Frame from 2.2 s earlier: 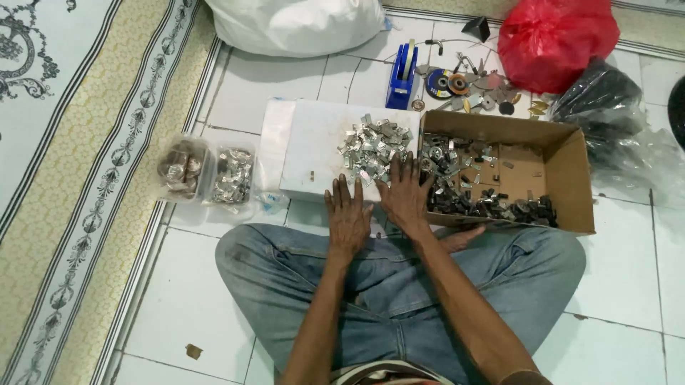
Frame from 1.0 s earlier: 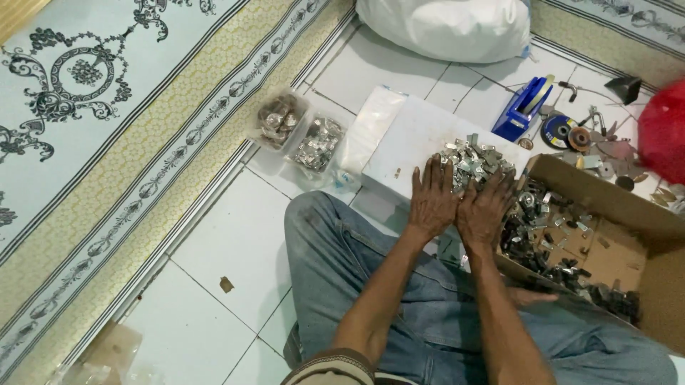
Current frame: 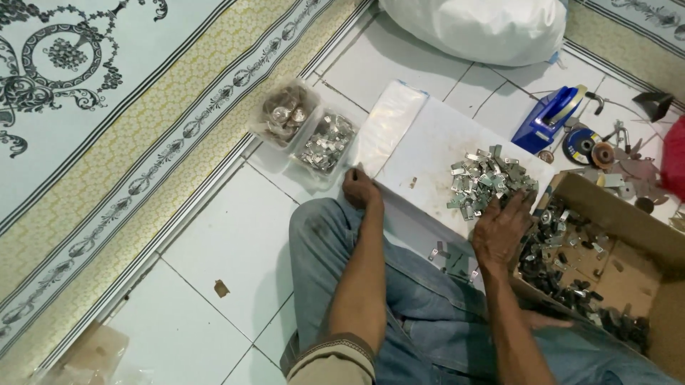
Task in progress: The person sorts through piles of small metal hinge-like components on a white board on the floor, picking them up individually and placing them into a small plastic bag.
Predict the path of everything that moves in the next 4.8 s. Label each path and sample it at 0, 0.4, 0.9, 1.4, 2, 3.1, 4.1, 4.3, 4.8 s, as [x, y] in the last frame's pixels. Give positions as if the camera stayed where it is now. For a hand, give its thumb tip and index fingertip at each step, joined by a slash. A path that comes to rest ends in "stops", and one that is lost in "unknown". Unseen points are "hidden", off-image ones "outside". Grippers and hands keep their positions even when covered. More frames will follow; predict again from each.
small clear plastic bag: [386, 130] [388, 125] [387, 133] [398, 178] [509, 285] [514, 246] [422, 206] [421, 218] [441, 241]
left hand: [354, 169]/[360, 167] [357, 165]/[361, 167] [352, 170]/[354, 171] [404, 168]/[404, 162] [474, 298]/[462, 279] [418, 210]/[417, 207] [394, 217]/[386, 224] [414, 224]/[409, 227] [436, 241]/[430, 236]
right hand: [494, 199]/[521, 189] [498, 198]/[522, 189] [500, 196]/[525, 187] [497, 209]/[507, 201] [513, 261]/[491, 247] [531, 262]/[529, 257] [479, 211]/[494, 197] [434, 241]/[432, 238] [440, 232]/[434, 242]

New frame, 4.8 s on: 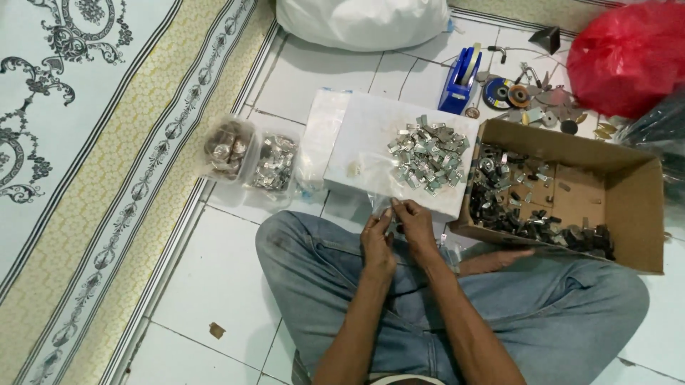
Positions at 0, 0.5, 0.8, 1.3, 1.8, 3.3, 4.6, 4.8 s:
small clear plastic bag: [385, 203] [393, 217] [393, 199] [372, 154] [362, 142] [375, 140] stops
handful of small metal hinge pieces: hidden hidden hidden hidden hidden [432, 155] [459, 147] [454, 132]
left hand: [391, 209]/[387, 207] [354, 195]/[361, 198] [345, 157]/[351, 165] [390, 187]/[387, 173] [386, 169]/[385, 167] [406, 143]/[403, 144] [409, 141]/[409, 140] [414, 141]/[414, 140]
right hand: [393, 200]/[392, 211] [422, 237]/[423, 229] [432, 218]/[434, 208] [393, 168]/[399, 176] [400, 165]/[401, 165] [426, 157]/[436, 140] [458, 137]/[463, 135] [459, 126]/[465, 123]

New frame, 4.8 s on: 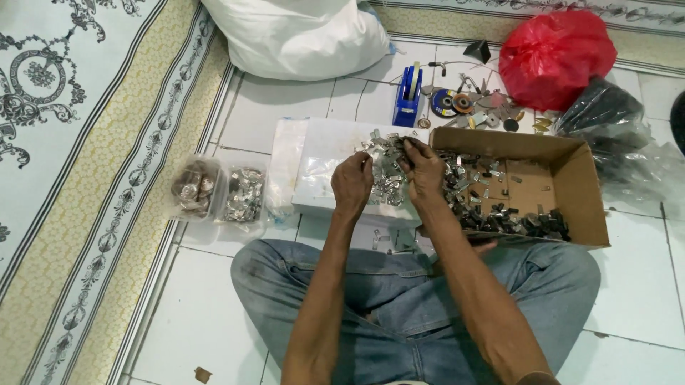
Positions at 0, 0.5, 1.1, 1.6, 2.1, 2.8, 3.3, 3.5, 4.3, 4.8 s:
handful of small metal hinge pieces: [405, 150] [385, 160] [381, 162] hidden hidden hidden hidden hidden hidden hidden
handful of small metal hinge pieces: hidden hidden hidden hidden hidden [391, 176] [403, 171] [406, 167] [380, 153] [374, 155]
left hand: [369, 161]/[369, 161] [370, 157]/[371, 156] [374, 157]/[375, 155] [361, 153]/[363, 152] [355, 156]/[357, 155] [355, 153]/[356, 153] [365, 153]/[366, 151] stops
right hand: [407, 144]/[412, 141] [387, 163]/[384, 152] [385, 165]/[375, 157] [398, 142]/[395, 135] [386, 149]/[381, 146] [382, 178]/[393, 163] [397, 171]/[395, 161] [401, 163]/[405, 155] [381, 155]/[381, 143] [379, 164]/[371, 152]

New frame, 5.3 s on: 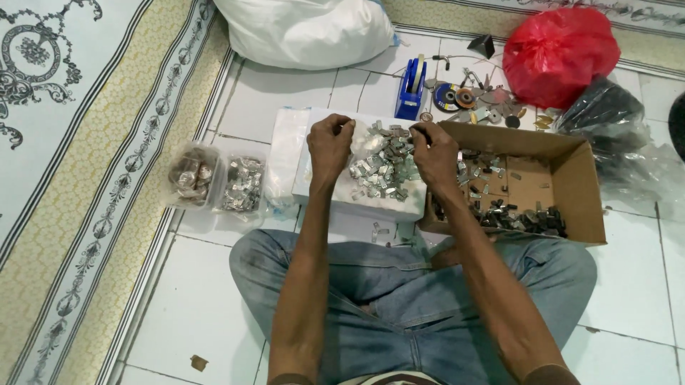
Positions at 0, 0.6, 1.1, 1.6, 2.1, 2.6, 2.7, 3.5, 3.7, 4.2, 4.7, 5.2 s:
small clear plastic bag: [342, 152] [346, 152] [343, 154] [349, 157] [351, 155] [336, 167] [336, 166] [348, 162] stops
handful of small metal hinge pieces: hidden hidden [382, 171] [395, 169] [405, 156] [391, 139] [390, 138] hidden hidden hidden hidden hidden
left hand: [351, 125]/[353, 124] [350, 129]/[353, 129] [346, 131]/[349, 131] [349, 131]/[352, 130] [359, 133]/[361, 130] [378, 126]/[380, 126] [379, 126]/[381, 127] [364, 128]/[366, 129] [363, 130]/[365, 131] [363, 131]/[365, 132] stops
right hand: [414, 132]/[412, 126] [361, 179]/[386, 156] [382, 171]/[390, 159] [387, 168]/[391, 161] [411, 152]/[413, 150] [391, 136]/[393, 132] [387, 139]/[391, 133] [390, 178]/[396, 161] [361, 222]/[366, 194] [376, 191]/[404, 161] [386, 171]/[400, 153] [396, 167]/[396, 161]

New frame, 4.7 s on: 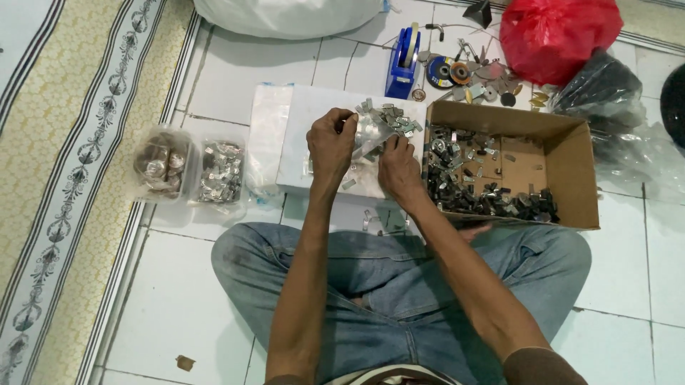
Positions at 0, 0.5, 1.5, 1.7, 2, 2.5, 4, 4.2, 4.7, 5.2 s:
small clear plastic bag: [340, 148] [341, 148] [335, 147] [332, 152] [328, 153] [343, 140] [340, 148] [339, 148] [325, 150] [325, 152]
handful of small metal hinge pieces: [387, 152] [390, 153] [408, 124] [384, 125] [374, 123] hidden hidden hidden hidden hidden
handful of small metal hinge pieces: hidden hidden hidden hidden hidden hidden [400, 137] [415, 132] [387, 121] [377, 120]
left hand: [355, 119]/[356, 119] [355, 119]/[357, 118] [358, 119]/[360, 116] [361, 119]/[364, 116] [366, 123]/[368, 121] [340, 103]/[342, 102] [358, 120]/[358, 121] [363, 122]/[362, 122] [368, 123]/[369, 122] [371, 125]/[372, 124]
right hand: [378, 155]/[392, 135] [389, 150]/[388, 143] [413, 122]/[413, 111] [389, 127]/[385, 117] [378, 132]/[372, 120] [404, 130]/[401, 123] [395, 136]/[400, 123] [409, 130]/[415, 119] [392, 129]/[388, 112] [375, 130]/[372, 121]

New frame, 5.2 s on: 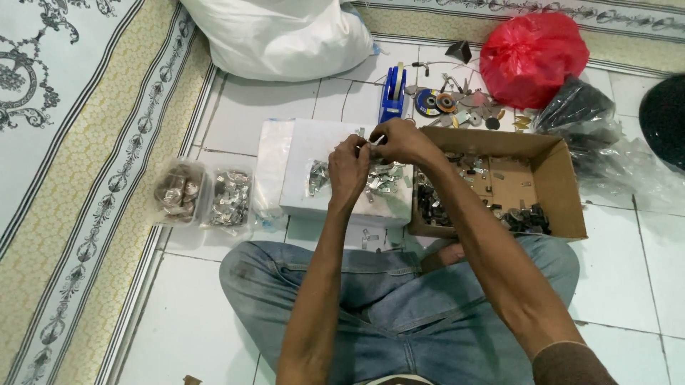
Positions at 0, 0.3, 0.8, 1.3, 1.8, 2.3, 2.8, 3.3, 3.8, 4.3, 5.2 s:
small clear plastic bag: [327, 173] [328, 171] [336, 157] [341, 156] [343, 165] [343, 159] [333, 167] [333, 168] [334, 169] [346, 156] [346, 147]
handful of small metal hinge pieces: hidden hidden hidden [375, 169] [391, 172] [401, 164] [399, 141] [389, 142] hidden hidden hidden
left hand: [368, 147]/[368, 147] [361, 142]/[364, 141] [337, 128]/[341, 130] [339, 134]/[343, 135] [355, 143]/[355, 142] [355, 139]/[355, 139] [373, 135]/[374, 135] [380, 140]/[381, 141] [367, 135]/[369, 135] [341, 128]/[344, 129] [338, 131]/[341, 134]
right hand: [372, 153]/[369, 145] [377, 142]/[373, 130] [378, 168]/[393, 164] [366, 168]/[379, 156] [391, 168]/[390, 163] [398, 158]/[402, 154] [400, 138]/[402, 131] [396, 135]/[396, 131] [398, 128]/[391, 122] [388, 182]/[386, 170] [375, 155]/[376, 144]

